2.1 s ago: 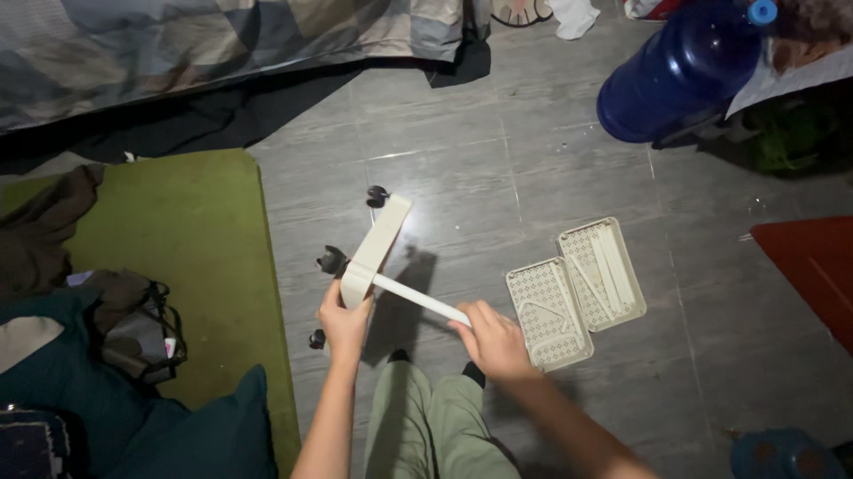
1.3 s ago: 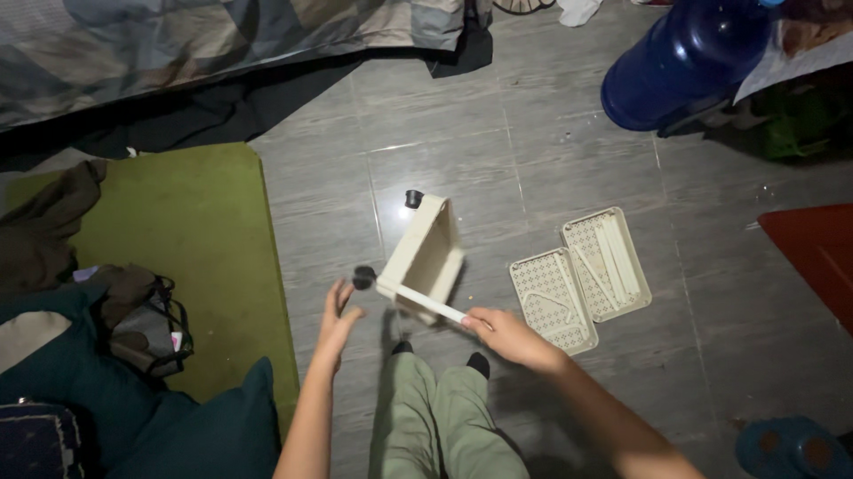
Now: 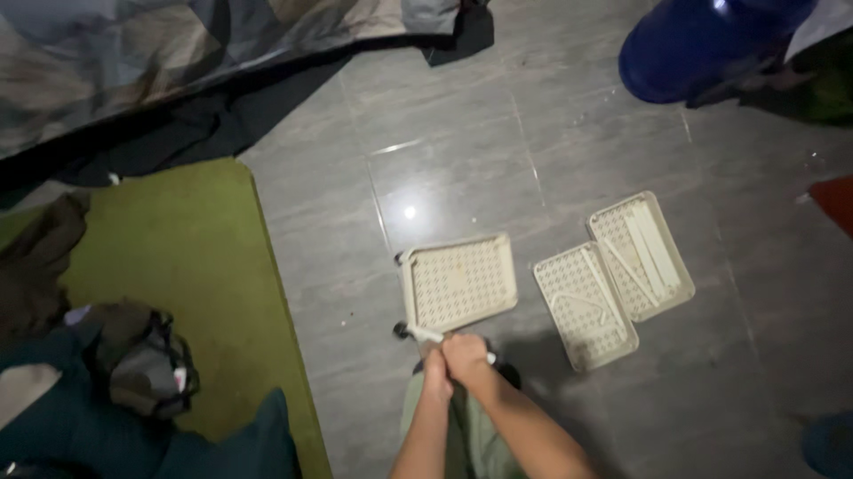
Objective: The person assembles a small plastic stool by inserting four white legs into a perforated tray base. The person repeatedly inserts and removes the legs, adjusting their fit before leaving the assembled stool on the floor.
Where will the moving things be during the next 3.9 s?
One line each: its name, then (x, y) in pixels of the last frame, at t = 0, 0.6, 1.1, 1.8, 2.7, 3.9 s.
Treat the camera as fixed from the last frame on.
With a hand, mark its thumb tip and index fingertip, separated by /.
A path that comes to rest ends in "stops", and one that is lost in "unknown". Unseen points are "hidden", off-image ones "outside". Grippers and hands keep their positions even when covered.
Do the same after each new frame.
cream perforated tray base with casters: (460, 283) (432, 282) stops
white plastic leg: (446, 343) (403, 343) (369, 328) (383, 328) stops
white plastic leg: (608, 290) (608, 290) (608, 290) (608, 290) (608, 290) (558, 324)
left hand: (442, 334)/(446, 337) (405, 330)/(412, 326) (368, 330)/(364, 324) (506, 308)/(502, 252) (570, 350)/(617, 298) (527, 305)/(546, 294)
right hand: (451, 359)/(452, 355) (408, 359)/(408, 341) (438, 338)/(437, 337) (551, 329)/(578, 301) (594, 368)/(642, 349) (553, 351)/(565, 338)

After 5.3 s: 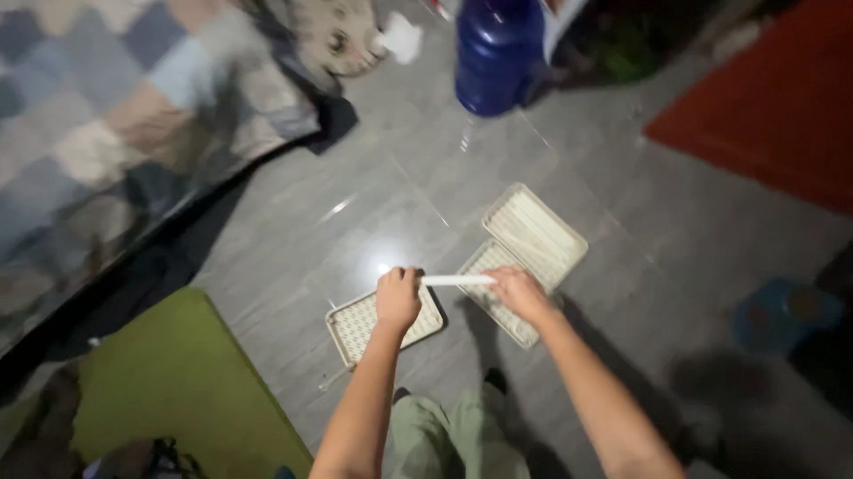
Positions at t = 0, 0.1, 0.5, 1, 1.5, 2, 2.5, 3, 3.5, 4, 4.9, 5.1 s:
cream perforated tray base with casters: (377, 326) (377, 326) (377, 326) (377, 326) (377, 326) (377, 326) (377, 326) (377, 326) (377, 326) (377, 326) (353, 316) (340, 317)
white plastic leg: (333, 377) (333, 377) (333, 377) hidden hidden hidden (322, 389) (328, 386) (337, 382) (342, 381) (354, 361) (367, 359)
white plastic leg: (452, 281) (438, 284) (394, 290) (369, 309) (341, 309) (338, 311) (335, 311) (339, 311) (333, 307) (336, 307) (330, 290) (326, 293)
left hand: (414, 284)/(415, 277) (399, 296)/(397, 284) (353, 317)/(353, 305) (330, 343)/(331, 328) (321, 358)/(315, 326) (331, 392)/(310, 381) (344, 381)/(329, 375) (344, 375)/(336, 370) (352, 372)/(348, 369) (359, 376)/(352, 372) (328, 351)/(317, 351) (320, 333)/(299, 334)
right hand: (491, 286)/(483, 273) (473, 284)/(467, 272) (436, 281)/(428, 270) (401, 295)/(394, 284) (361, 305)/(358, 296) (346, 306)/(345, 307) (337, 309)/(337, 308) (337, 310)/(339, 308) (331, 305)/(334, 305) (334, 303)/(337, 303) (333, 295)/(330, 290) (335, 293)/(328, 284)

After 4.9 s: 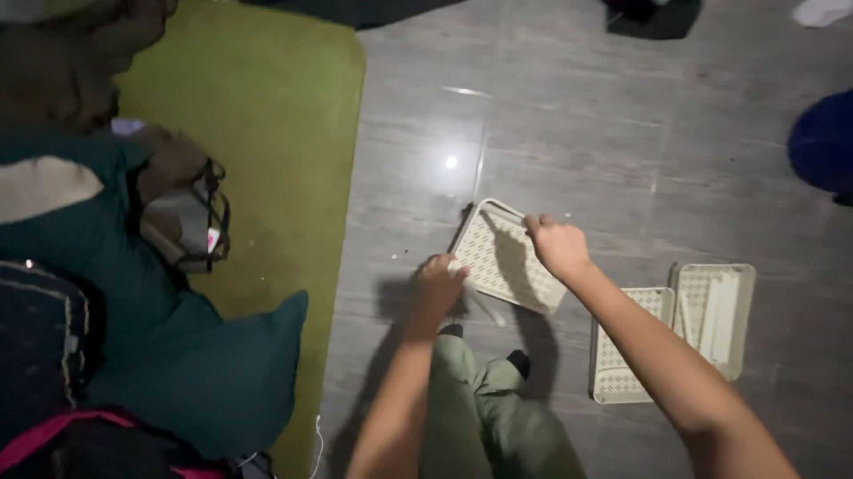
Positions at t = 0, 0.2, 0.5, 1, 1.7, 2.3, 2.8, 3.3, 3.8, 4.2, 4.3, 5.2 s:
cream perforated tray base with casters: (509, 257) (505, 252) (498, 243) (490, 259) (500, 271) (512, 261) (529, 292) (547, 285) (590, 295) (570, 322) stops
white plastic leg: (482, 303) (503, 320) (520, 337) (544, 362) (533, 413) (548, 388) (582, 404) (624, 467) (652, 463) outside outside (634, 477)
white plastic leg: (524, 221) (542, 236) (580, 258) (610, 280) (589, 315) (617, 313) (662, 312) (679, 324) (827, 387) (759, 379) (737, 374) (779, 402)
left hand: (467, 270)/(454, 256) (479, 252)/(457, 229) (488, 252)/(452, 229) (507, 251)/(487, 234) (527, 285)/(499, 263) (528, 262)/(498, 245) (567, 289)/(536, 264) (624, 317)/(594, 277) (655, 302)/(615, 272) (650, 345)/(609, 312) (647, 351)/(607, 315) (626, 324)/(586, 301)
right hand: (531, 235)/(531, 226) (562, 255)/(560, 238) (620, 287)/(617, 263) (653, 309)/(659, 295) (583, 310)/(585, 332) (581, 317)/(597, 293) (620, 304)/(625, 287) (654, 308)/(654, 297) (755, 364)/(781, 356) (717, 361)/(714, 354) (703, 350)/(693, 352) (710, 378)/(734, 378)

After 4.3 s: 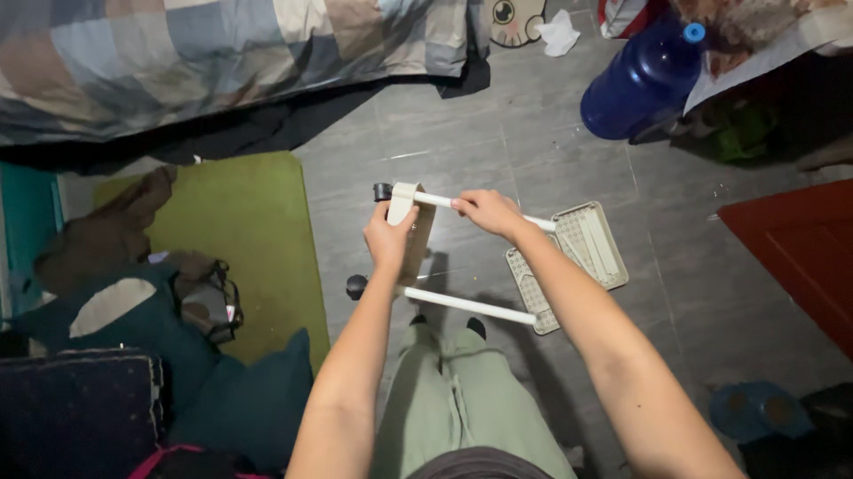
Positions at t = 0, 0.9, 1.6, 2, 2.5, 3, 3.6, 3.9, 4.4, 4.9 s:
cream perforated tray base with casters: (411, 237) (420, 242) (417, 242) (417, 236) (403, 230) (403, 260) (401, 264) (408, 269) (406, 267) (408, 258)
white plastic leg: (469, 305) (462, 295) (470, 307) (456, 291) (465, 288) (469, 322) (458, 336) (456, 331) (467, 344) (464, 315)
white plastic leg: (484, 210) (483, 202) (488, 212) (479, 193) (477, 196) (479, 223) (479, 248) (485, 238) (488, 256) (473, 216)
left hand: (417, 208)/(398, 204) (415, 207)/(397, 209) (420, 208)/(401, 208) (410, 204)/(391, 204) (412, 229)/(395, 217) (408, 236)/(393, 225) (412, 251)/(396, 239) (419, 245)/(406, 238) (422, 255)/(409, 240) (404, 239)/(392, 228)
right hand: (455, 202)/(463, 212) (445, 204)/(460, 201) (452, 203)/(465, 211) (448, 200)/(455, 189) (449, 208)/(454, 196) (443, 226)/(464, 228) (448, 245)/(463, 238) (447, 237)/(451, 230) (449, 240)/(460, 257) (441, 225)/(452, 216)

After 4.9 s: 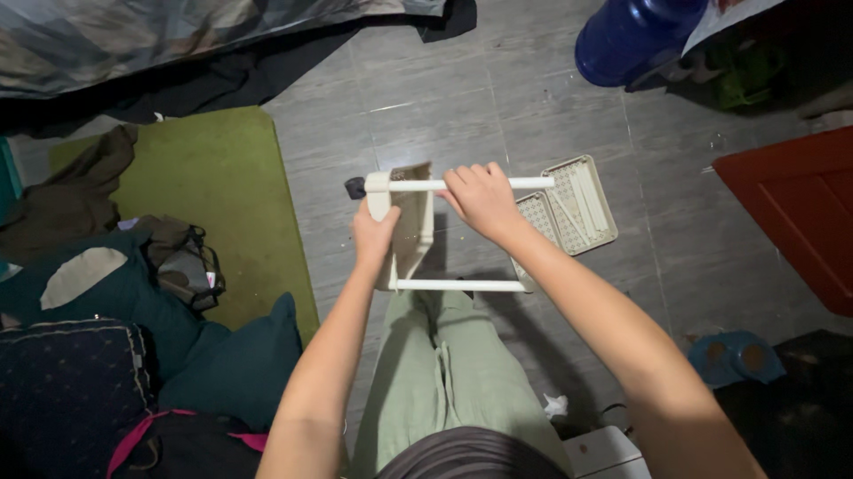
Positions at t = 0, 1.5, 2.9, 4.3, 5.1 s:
cream perforated tray base with casters: (403, 226) (392, 210) (393, 208) (384, 222) (377, 218)
white plastic leg: (461, 285) (448, 307) (451, 286) (452, 283) (453, 279)
white plastic leg: (472, 184) (464, 220) (469, 190) (456, 174) (457, 176)
left hand: (398, 207)/(384, 194) (397, 216)/(383, 199) (390, 195)/(374, 180) (371, 197)/(356, 186) (376, 193)/(357, 178)
right hand: (438, 194)/(449, 184) (451, 210)/(450, 228) (444, 192)/(453, 185) (486, 183)/(504, 176) (472, 190)/(489, 178)

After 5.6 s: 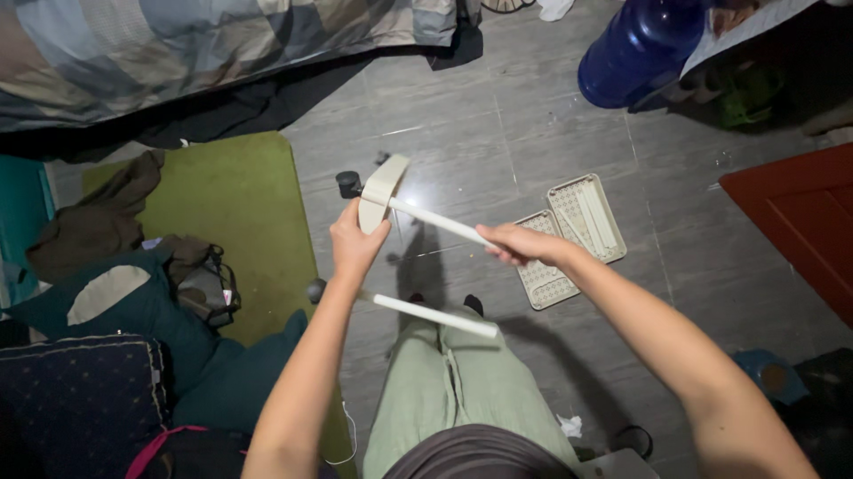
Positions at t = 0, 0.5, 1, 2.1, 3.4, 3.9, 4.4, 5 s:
cream perforated tray base with casters: (376, 220) (385, 237) (381, 220) (390, 248) (396, 263) (374, 256) (370, 252) (375, 248)
white plastic leg: (435, 315) (450, 307) (416, 334) (451, 324) (456, 325) (415, 360) (435, 329) (408, 354)
white plastic leg: (457, 229) (457, 205) (458, 252) (460, 233) (460, 227) (453, 277) (450, 241) (448, 273)
left hand: (386, 220)/(371, 203) (378, 216)/(363, 199) (382, 224)/(368, 201) (390, 239)/(373, 222) (390, 239)/(375, 228) (381, 259)/(369, 237) (382, 244)/(365, 225) (374, 252)/(363, 229)
right hand: (478, 225)/(499, 251) (476, 218)/(494, 214) (481, 262)/(495, 286) (480, 234)/(493, 245) (476, 235)/(492, 231) (471, 278)/(480, 305) (476, 250)/(481, 241) (472, 266)/(479, 280)

